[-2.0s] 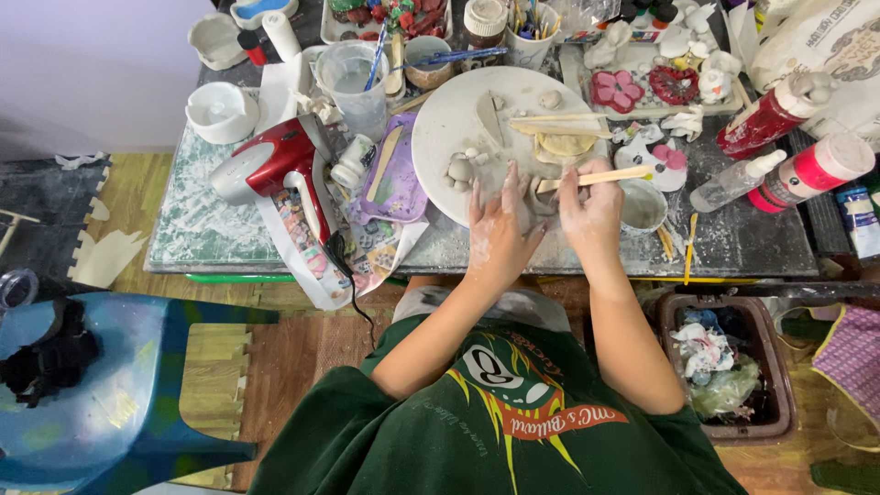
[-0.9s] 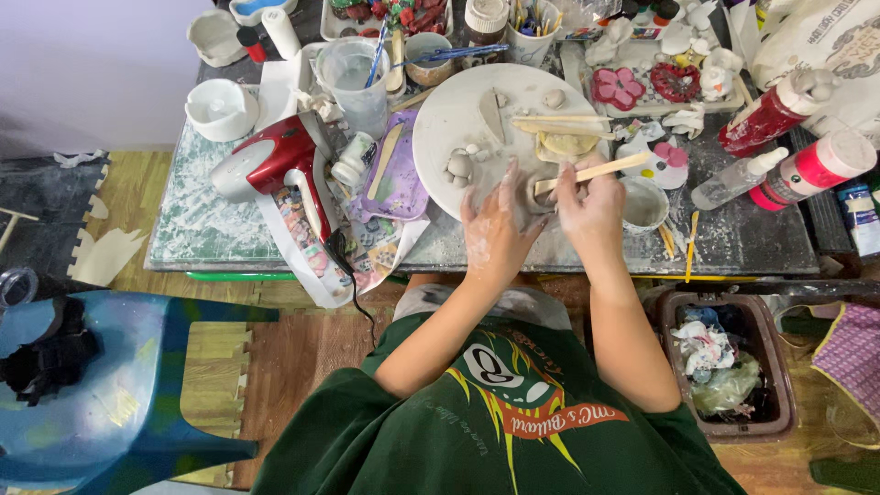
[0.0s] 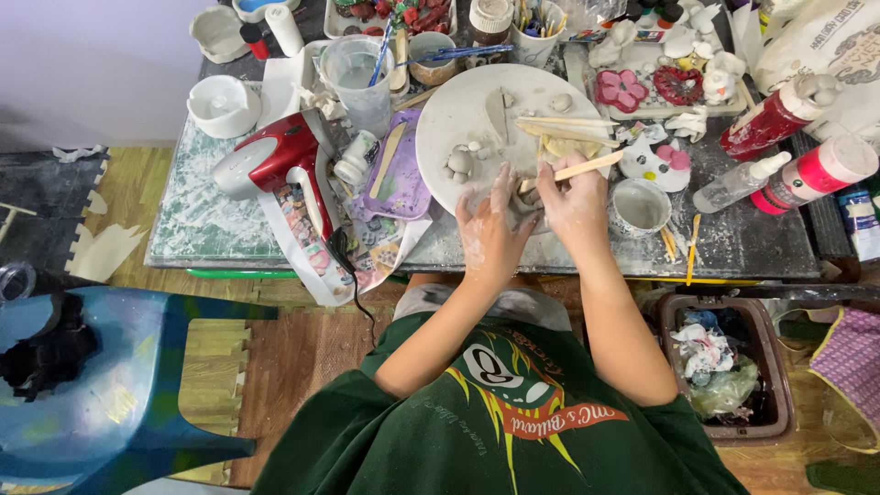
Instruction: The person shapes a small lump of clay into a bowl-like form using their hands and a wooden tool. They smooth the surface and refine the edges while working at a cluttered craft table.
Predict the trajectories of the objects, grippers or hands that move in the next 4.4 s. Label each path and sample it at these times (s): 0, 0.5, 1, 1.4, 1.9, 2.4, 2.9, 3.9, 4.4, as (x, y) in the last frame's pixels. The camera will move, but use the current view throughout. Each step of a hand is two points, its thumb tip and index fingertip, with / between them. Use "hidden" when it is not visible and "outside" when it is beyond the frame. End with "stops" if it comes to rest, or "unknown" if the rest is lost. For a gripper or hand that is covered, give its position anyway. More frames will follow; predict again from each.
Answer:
wooden modeling tool: (572, 170) (615, 169) (561, 173) (569, 175) (578, 164) (584, 155) (584, 159) (620, 193) (613, 197)
left hand: (536, 221)/(504, 163) (545, 226)/(516, 155) (541, 224)/(526, 151) (542, 223)/(535, 157) (546, 221)/(535, 161) (548, 220)/(539, 156) (546, 221)/(531, 152) (539, 221)/(523, 163) (525, 225)/(517, 166)
right hand: (538, 165)/(553, 178) (570, 168)/(588, 179) (532, 187)/(541, 178) (537, 185)/(553, 181) (548, 170)/(560, 174) (558, 157)/(569, 168) (555, 165)/(566, 171) (585, 180)/(585, 171) (618, 178)/(606, 190)

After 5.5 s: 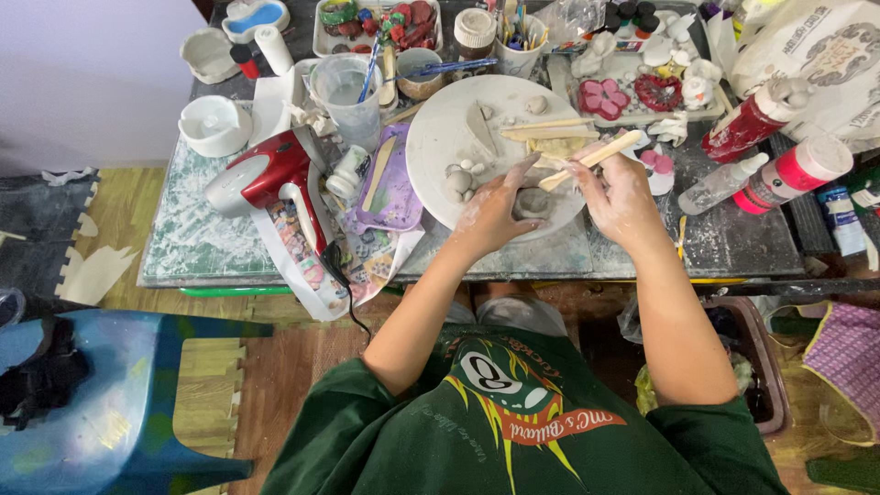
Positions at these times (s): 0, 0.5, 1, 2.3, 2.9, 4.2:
wooden modeling tool: (590, 161) (607, 155) (581, 184) (604, 177) (563, 178) (563, 178)
right hand: (572, 167)/(574, 162) (586, 157)/(587, 154) (559, 183)/(563, 186) (585, 176)/(582, 182) (546, 184)/(553, 179) (545, 182)/(553, 180)

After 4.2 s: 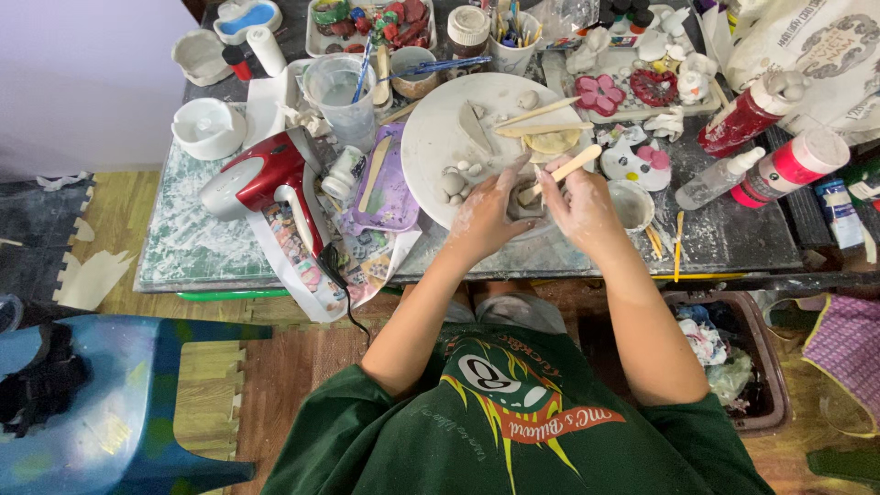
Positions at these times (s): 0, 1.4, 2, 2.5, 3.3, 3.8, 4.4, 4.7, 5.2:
wooden modeling tool: (560, 173) (592, 162) (573, 167) (591, 161) (577, 173) (579, 205) (562, 169) (567, 165) (583, 165)
left hand: (535, 227)/(528, 148) (533, 230)/(516, 142) (534, 231)/(500, 134) (535, 232)/(494, 135) (532, 230)/(510, 143) (528, 228)/(525, 157) (531, 229)/(513, 148) stops
right hand: (542, 178)/(549, 175) (568, 160)/(574, 165) (551, 165)/(560, 174) (567, 154)/(575, 165) (559, 159)/(567, 176) (560, 184)/(565, 203) (540, 183)/(545, 181) (547, 174)/(553, 168) (559, 178)/(559, 171)

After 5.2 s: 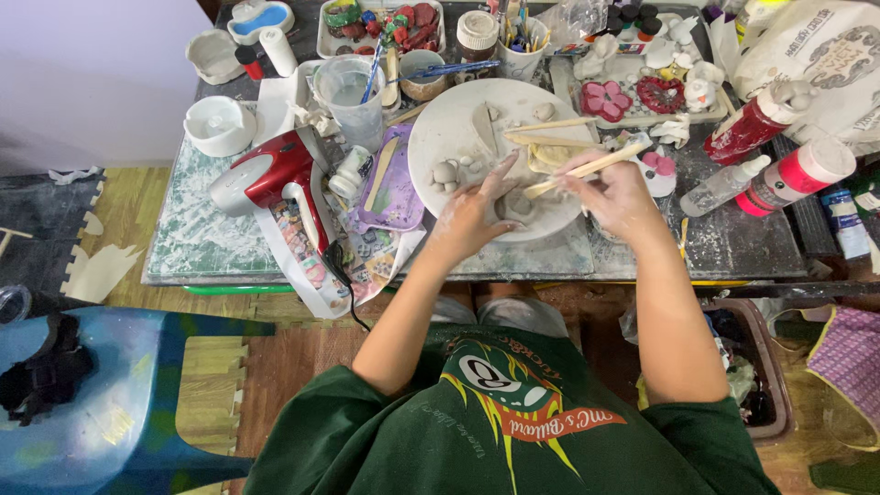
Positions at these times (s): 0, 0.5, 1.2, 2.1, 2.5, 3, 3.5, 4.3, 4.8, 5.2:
wooden modeling tool: (584, 169) (546, 163) (593, 141) (547, 187) (534, 187) (527, 195) (554, 190) (553, 192) (614, 194) (554, 186)
small gray clay bowl: (517, 206) (515, 203) (514, 198) (503, 204) (500, 204) (498, 206) (505, 205) (507, 205) (503, 208) (511, 208)
left hand: (520, 232)/(514, 151) (509, 229)/(505, 155) (520, 225)/(502, 155) (499, 229)/(469, 155) (498, 231)/(451, 153) (502, 230)/(456, 150) (499, 208)/(486, 163) (498, 210)/(482, 167) (494, 230)/(492, 163) (506, 232)/(506, 165)
right hand: (560, 182)/(560, 174) (531, 183)/(528, 179) (570, 149)/(574, 142) (528, 190)/(530, 184) (514, 199)/(517, 189) (514, 214)/(519, 207) (518, 230)/(547, 202) (510, 228)/(542, 200) (597, 177)/(588, 170) (545, 182)/(538, 183)

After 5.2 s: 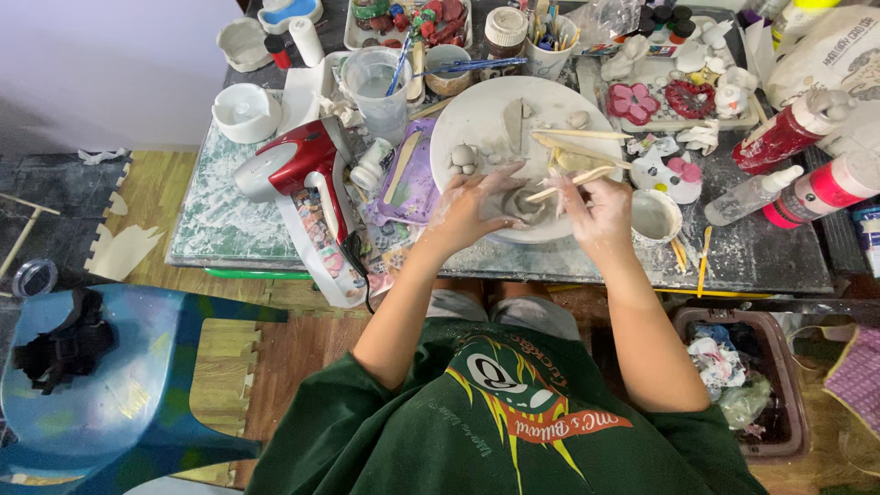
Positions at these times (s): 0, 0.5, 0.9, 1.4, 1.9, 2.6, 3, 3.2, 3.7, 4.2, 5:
wooden modeling tool: (568, 184) (554, 190) (569, 168) (558, 182) (550, 185) (565, 175) (578, 174) (607, 162) (591, 180) (600, 160) (603, 173)
left hand: (517, 229)/(520, 161) (519, 227)/(521, 166) (517, 228)/(517, 163) (531, 228)/(510, 161) (530, 232)/(513, 160) (530, 229)/(494, 167) (531, 226)/(486, 168) (532, 225)/(488, 167) (534, 229)/(524, 147) (536, 227)/(510, 146) (531, 231)/(489, 158)
right hand: (559, 180)/(552, 181) (540, 187)/(538, 187) (560, 161)/(547, 180) (547, 178)/(542, 185) (535, 187)/(533, 189) (552, 166)/(551, 177) (565, 163)/(560, 180) (590, 155)/(588, 161) (570, 185)/(578, 176) (578, 158)/(584, 163) (586, 163)/(586, 172)

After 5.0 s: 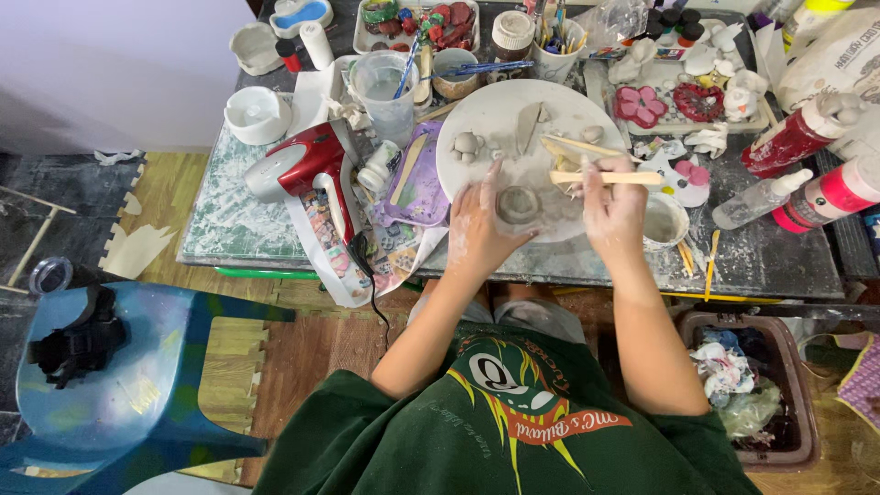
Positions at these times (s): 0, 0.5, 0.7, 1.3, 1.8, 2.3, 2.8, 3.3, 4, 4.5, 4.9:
wooden modeling tool: (605, 177) (604, 189) (604, 182) (562, 209) (560, 200) (555, 188) (540, 205) (559, 192) (555, 188) (551, 191) (556, 180)
left hand: (534, 235)/(492, 162) (537, 229)/(508, 154) (535, 227)/(508, 154) (533, 230)/(511, 163) (530, 232)/(512, 168) (532, 231)/(512, 171) (532, 228)/(515, 169) (534, 231)/(516, 167) (534, 231)/(518, 169) (534, 231)/(506, 166) (535, 226)/(511, 176)
right hand: (589, 168)/(589, 177) (597, 177)/(591, 182) (596, 174)/(591, 179) (538, 214)/(546, 209) (538, 206)/(550, 202) (536, 192)/(547, 190) (523, 209)/(532, 202) (541, 201)/(552, 194) (541, 194)/(553, 191) (537, 203)/(542, 195) (543, 190)/(549, 189)

